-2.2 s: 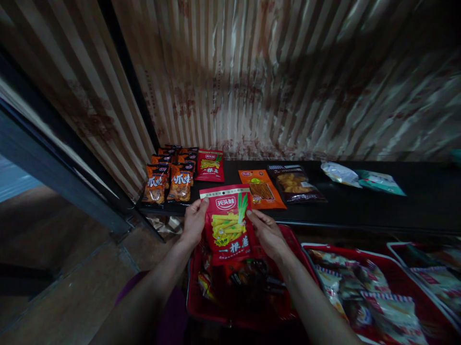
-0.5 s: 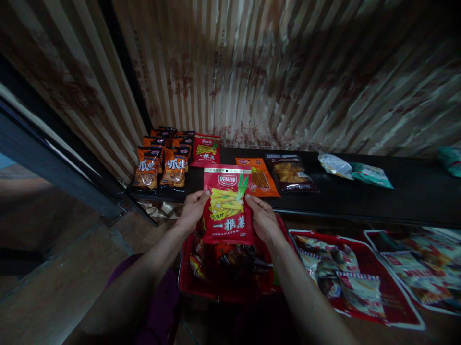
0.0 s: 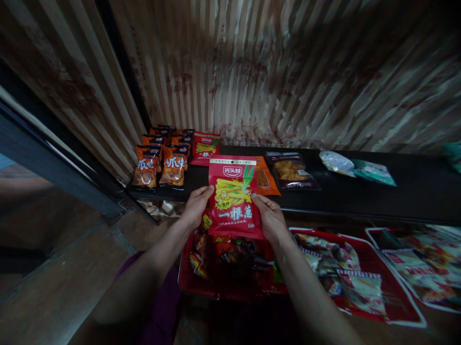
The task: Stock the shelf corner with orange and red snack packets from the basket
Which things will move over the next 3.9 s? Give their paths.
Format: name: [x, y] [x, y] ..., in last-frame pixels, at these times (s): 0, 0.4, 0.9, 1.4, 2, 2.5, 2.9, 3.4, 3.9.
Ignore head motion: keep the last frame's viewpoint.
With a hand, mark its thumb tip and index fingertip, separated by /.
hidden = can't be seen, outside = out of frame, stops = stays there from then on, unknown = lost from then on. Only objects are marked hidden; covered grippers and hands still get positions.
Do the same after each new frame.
red snack packet with yellow sticks picture: [233, 197] [241, 191] [238, 192] [230, 183] [241, 179] [235, 172] [234, 170] stops
left hand: [217, 186]/[218, 191] [227, 198]/[227, 198] [220, 191]/[220, 195] [214, 185]/[213, 189] [223, 194]/[217, 198] [221, 190]/[216, 193] [221, 190]/[215, 193] [216, 191]/[211, 194] [215, 191]/[212, 194]
right hand: [251, 195]/[249, 195] [257, 191]/[256, 192] [254, 191]/[253, 192] [247, 197]/[245, 196] [256, 192]/[253, 193] [245, 199]/[245, 191] [242, 199]/[243, 196] [250, 195]/[245, 193] [252, 194]/[246, 193]

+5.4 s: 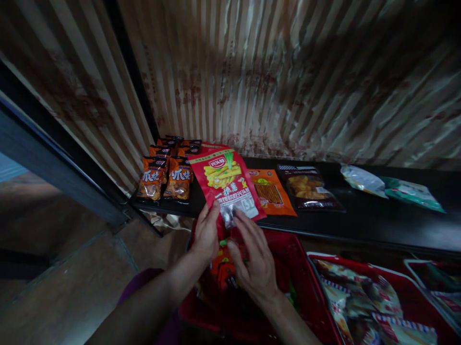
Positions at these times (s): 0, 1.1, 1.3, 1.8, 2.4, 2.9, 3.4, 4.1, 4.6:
red snack packet with yellow sticks picture: [226, 185] [228, 199] [225, 202] [217, 206] [234, 226] [242, 222] [245, 225] [237, 213] [235, 210]
left hand: [218, 201]/[219, 196] [205, 187]/[205, 185] [199, 184]/[200, 184] [199, 187]/[202, 187] [222, 203]/[222, 205] [229, 212]/[230, 211] [230, 216]/[228, 220] [223, 206]/[221, 206] [221, 203]/[218, 202]
right hand: [234, 242]/[236, 218] [256, 222]/[259, 223] [254, 226]/[257, 227] [243, 228]/[242, 222] [256, 215]/[254, 212] [263, 212]/[263, 210] [264, 210]/[266, 210] [261, 215]/[261, 211] [256, 219]/[255, 215]

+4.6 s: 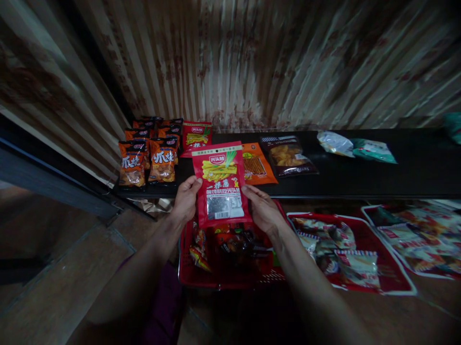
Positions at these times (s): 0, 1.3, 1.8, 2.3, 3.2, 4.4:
red snack packet with yellow sticks picture: [221, 184] [221, 169] [222, 165] [220, 164] [238, 161] [235, 185]
left hand: [206, 179]/[204, 179] [209, 178]/[209, 172] [214, 179]/[215, 176] [216, 182]/[217, 178] [225, 194]/[238, 188] [212, 196]/[216, 195]
right hand: [241, 189]/[240, 186] [236, 197]/[238, 185] [242, 197]/[239, 172] [225, 201]/[231, 174] [233, 194]/[246, 170] [254, 203]/[250, 193]

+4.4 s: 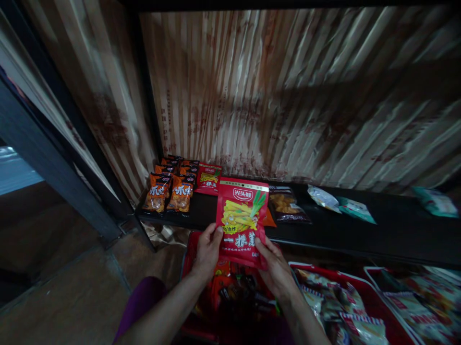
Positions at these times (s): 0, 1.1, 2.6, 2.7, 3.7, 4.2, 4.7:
red snack packet with yellow sticks picture: [241, 221] [233, 244] [212, 183] stops
left hand: [224, 228]/[225, 228] [220, 283]/[216, 262] [204, 197]/[206, 190] [204, 198]/[205, 190] [204, 206]/[203, 195] [205, 204]/[207, 195] [205, 205]/[209, 194]
right hand: [254, 237]/[251, 230] [246, 286]/[248, 260] [217, 192]/[220, 189] stops

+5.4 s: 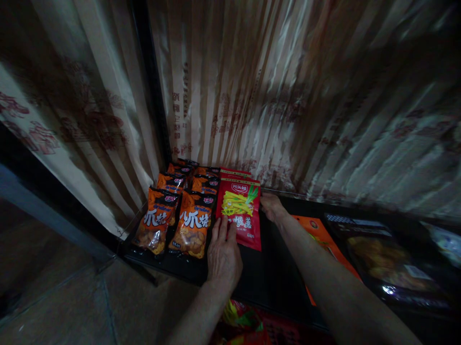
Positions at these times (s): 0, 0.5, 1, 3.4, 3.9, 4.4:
red snack packet with yellow sticks picture: [238, 211] [238, 210] [237, 210] [241, 223] stops
red snack packet with yellow sticks picture: [238, 315] [238, 315] [238, 315] hidden hidden outside
left hand: [230, 241]/[233, 223] [231, 241]/[233, 221] [233, 239]/[232, 220] outside [242, 302]/[254, 288] outside
right hand: [250, 195]/[252, 195] [250, 194]/[254, 196] [256, 188]/[260, 184] unknown

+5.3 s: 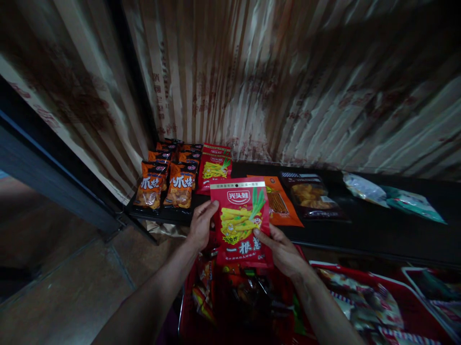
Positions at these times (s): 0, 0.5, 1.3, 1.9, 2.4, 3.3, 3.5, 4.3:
red snack packet with yellow sticks picture: [241, 222] [241, 223] [252, 225] [240, 204] [248, 199] [245, 198] [245, 196] [250, 189]
left hand: [219, 202]/[222, 206] [219, 201]/[221, 205] [237, 224]/[241, 220] [227, 205]/[228, 201] [242, 223]/[240, 209] [240, 220]/[235, 209] [238, 220]/[233, 207] [236, 214]/[220, 190]
right hand: [253, 230]/[248, 223] [255, 228]/[249, 224] [276, 212]/[271, 211] [259, 227]/[254, 218] [267, 223]/[266, 220] [258, 229]/[261, 209] [262, 232]/[262, 208] [268, 225]/[266, 212]

